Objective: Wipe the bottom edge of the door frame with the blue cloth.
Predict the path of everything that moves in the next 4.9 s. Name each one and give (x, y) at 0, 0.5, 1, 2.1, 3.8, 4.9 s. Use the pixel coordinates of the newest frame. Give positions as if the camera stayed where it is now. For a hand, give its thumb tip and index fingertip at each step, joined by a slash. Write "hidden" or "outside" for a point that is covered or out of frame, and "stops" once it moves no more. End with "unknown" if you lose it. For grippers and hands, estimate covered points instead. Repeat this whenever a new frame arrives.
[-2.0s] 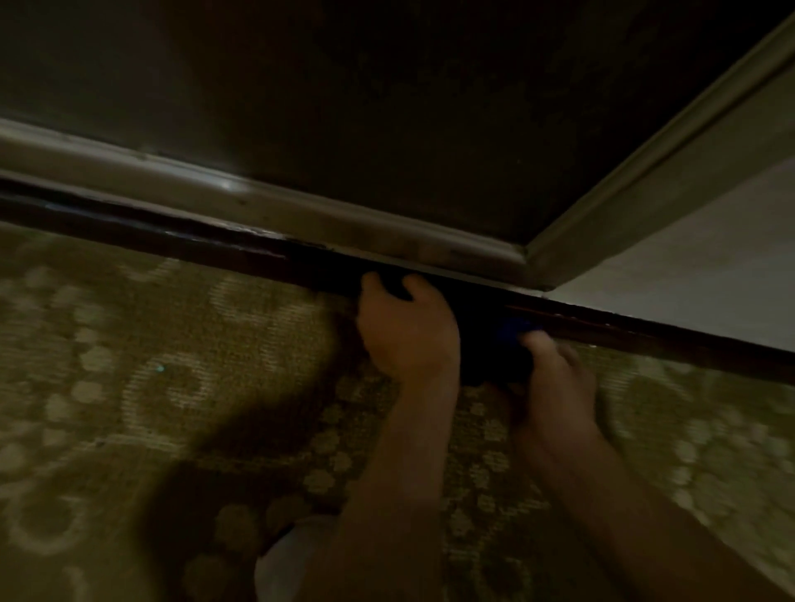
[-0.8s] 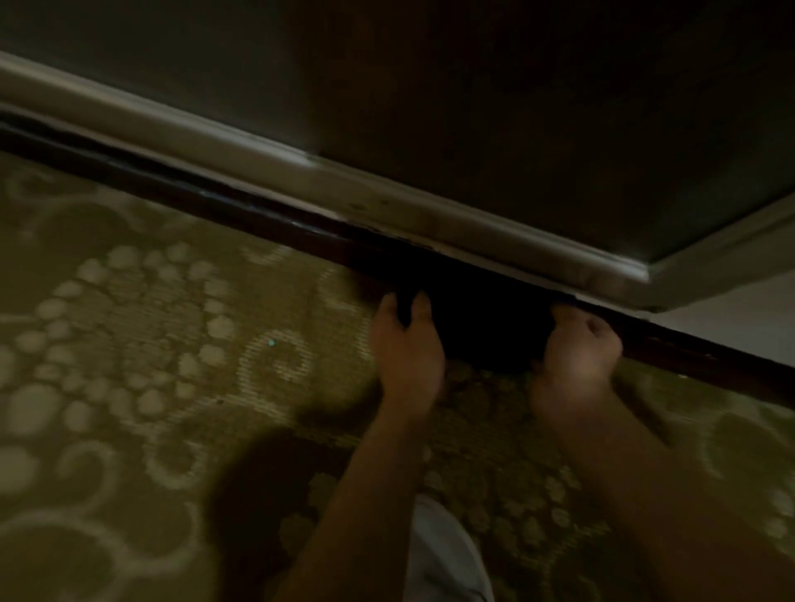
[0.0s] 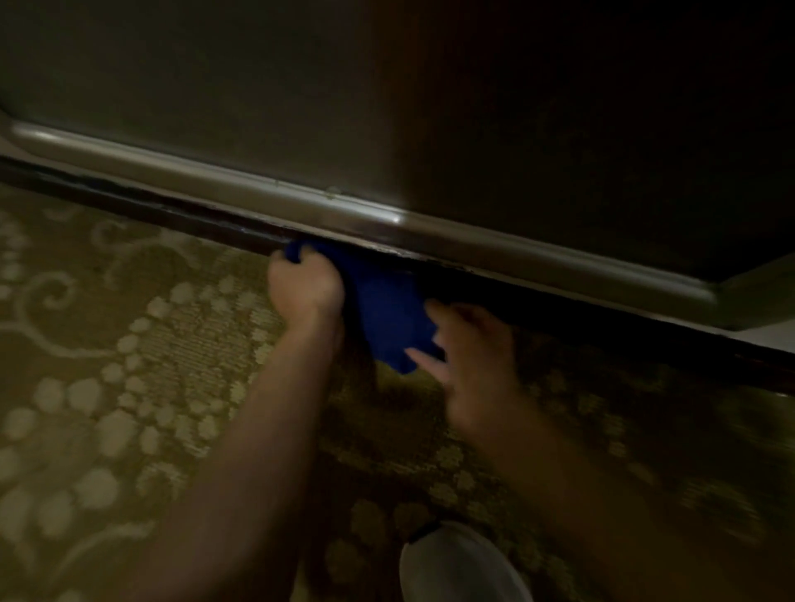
blue cloth: (385, 308) (351, 307) (189, 316) (302, 278) (139, 270) outside
left hand: (309, 246)/(309, 250) (292, 257)/(303, 255) (91, 293)/(108, 290) (242, 237)/(248, 233) (60, 232)/(73, 232) outside
right hand: (427, 306)/(431, 309) (414, 318)/(425, 310) (270, 297)/(282, 286) (341, 267)/(365, 267) (206, 290)/(222, 277) (14, 307)/(17, 287)

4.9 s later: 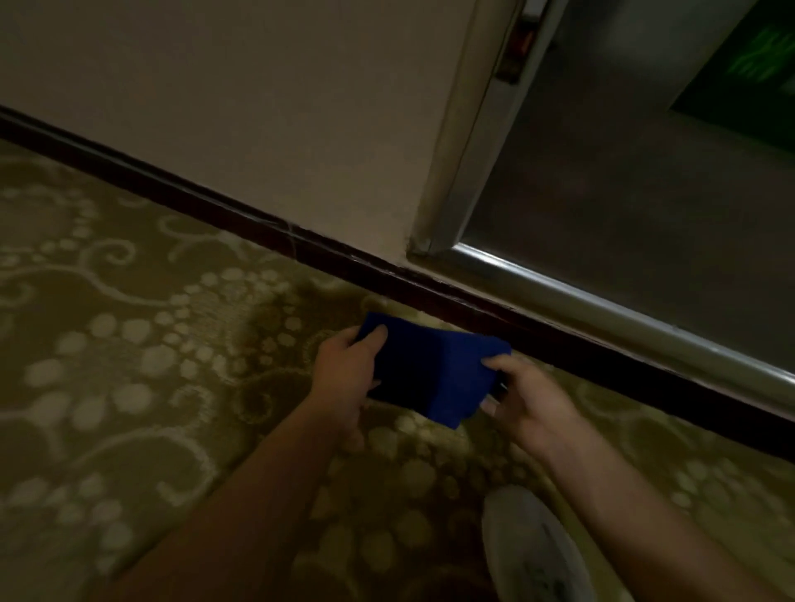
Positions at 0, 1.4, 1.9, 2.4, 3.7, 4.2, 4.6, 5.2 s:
blue cloth: (432, 366) (469, 327) (448, 317) (389, 307) (366, 282) (326, 280) (269, 284) (271, 253)
left hand: (381, 322)/(384, 320) (433, 282)/(433, 283) (410, 273)/(401, 271) (352, 288)/(340, 294) (316, 239)/(312, 237) (286, 239)/(284, 248) (222, 234)/(221, 239) (231, 204)/(229, 206)
right hand: (477, 365)/(481, 351) (492, 336)/(495, 336) (469, 304)/(470, 310) (417, 280)/(419, 284) (376, 275)/(377, 275) (356, 266)/(362, 270) (298, 274)/(299, 282) (291, 248)/(302, 259)

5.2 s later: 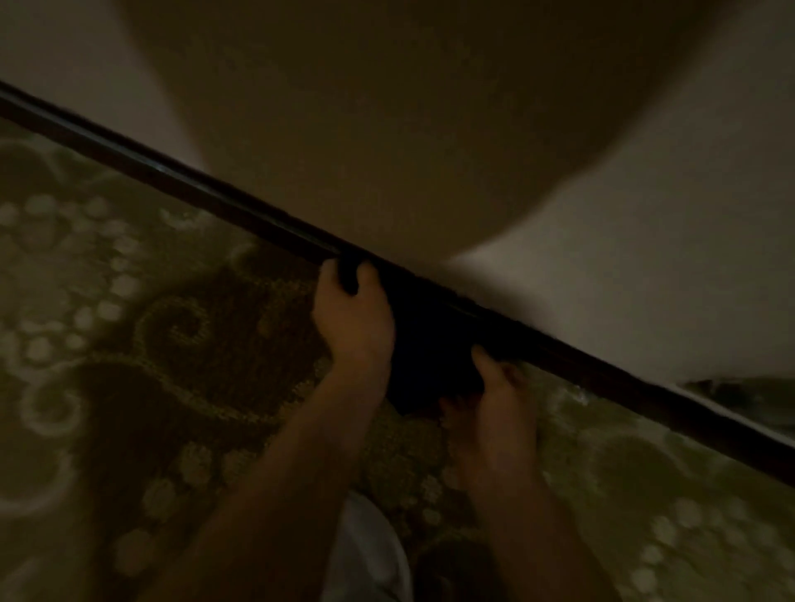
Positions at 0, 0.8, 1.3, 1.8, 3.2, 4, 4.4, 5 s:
blue cloth: (429, 345) (603, 406) (469, 352) (397, 319) (259, 309) (353, 328) (368, 306) (372, 305)
left hand: (359, 259)/(346, 248) (542, 345)/(528, 347) (405, 297)/(401, 283) (333, 262)/(335, 255) (178, 224)/(183, 223) (305, 240)/(304, 234) (284, 230)/(280, 222) (287, 231)/(280, 222)
right hand: (466, 345)/(467, 342) (642, 395)/(647, 383) (536, 350)/(531, 343) (462, 318)/(457, 312) (324, 312)/(320, 308) (385, 336)/(380, 338) (405, 303)/(401, 304) (410, 304)/(416, 304)

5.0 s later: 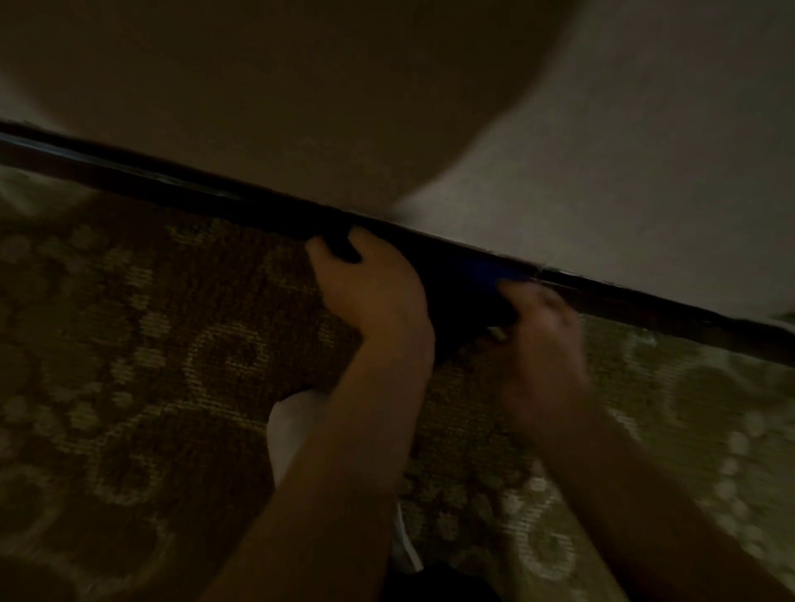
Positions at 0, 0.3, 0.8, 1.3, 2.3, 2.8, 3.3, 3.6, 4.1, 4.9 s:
blue cloth: (453, 295) (462, 304) (233, 281) (226, 240) (311, 275) (456, 297) outside outside outside outside
left hand: (343, 231)/(325, 219) (390, 255)/(364, 242) (119, 241)/(111, 237) (115, 160)/(112, 153) (226, 189)/(233, 187) (382, 236)/(382, 234) outside outside outside outside
right hand: (496, 287)/(492, 283) (527, 277)/(527, 283) (308, 259)/(301, 254) (272, 242)/(273, 235) (353, 258)/(405, 252) (487, 280)/(494, 272) outside outside/(20, 204) outside/(32, 171) outside

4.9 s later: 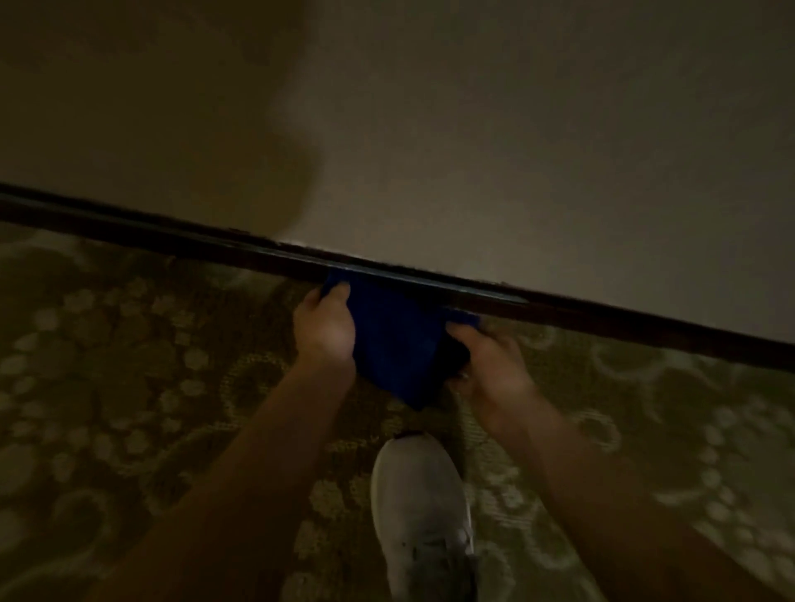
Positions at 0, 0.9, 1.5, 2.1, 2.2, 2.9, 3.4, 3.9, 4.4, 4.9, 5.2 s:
blue cloth: (400, 338) (436, 327) (495, 327) (478, 335) (424, 333) (392, 329) (328, 313) (209, 405) (175, 296) (207, 272) (232, 280)
left hand: (348, 277)/(327, 284) (390, 266)/(376, 272) (451, 274)/(429, 282) (430, 320)/(410, 320) (383, 333)/(365, 335) (352, 319)/(337, 327) (268, 290)/(252, 282) (95, 408)/(106, 382) (85, 254)/(95, 244) (142, 226)/(121, 217) (170, 232)/(160, 230)
right hand: (447, 324)/(446, 317) (493, 318)/(499, 318) (565, 309)/(573, 314) (542, 298)/(540, 306) (474, 288)/(472, 297) (430, 284)/(429, 290) (390, 274)/(386, 280) (297, 331)/(297, 347) (250, 291)/(248, 299) (260, 269)/(261, 286) (267, 274)/(273, 285)

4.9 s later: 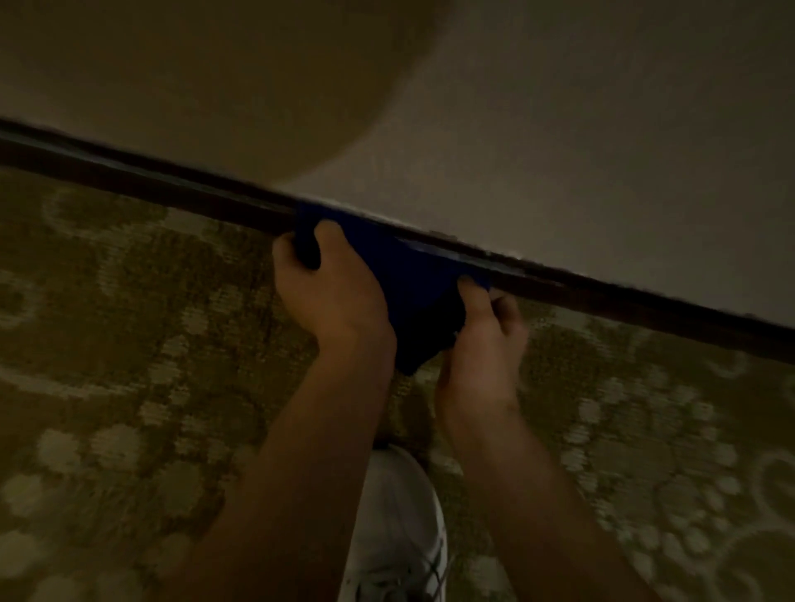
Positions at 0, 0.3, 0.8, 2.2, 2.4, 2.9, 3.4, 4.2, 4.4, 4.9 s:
blue cloth: (407, 285) (439, 297) (434, 312) (362, 289) (192, 272) (37, 423) (14, 267) (96, 214) (95, 216) (113, 221)
left hand: (328, 221)/(322, 215) (357, 229)/(344, 225) (368, 245)/(368, 262) (293, 257)/(275, 247) (113, 262)/(107, 252) outside outside (11, 144)/(29, 143) (13, 128)/(50, 147) (35, 144)/(66, 154)
right hand: (459, 280)/(467, 304) (491, 296)/(498, 310) (487, 311)/(493, 324) (443, 252)/(440, 252) (259, 204)/(265, 215) (188, 303)/(178, 305) (141, 257)/(144, 253) (159, 200)/(168, 208) (155, 200)/(161, 224) (180, 210)/(179, 226)

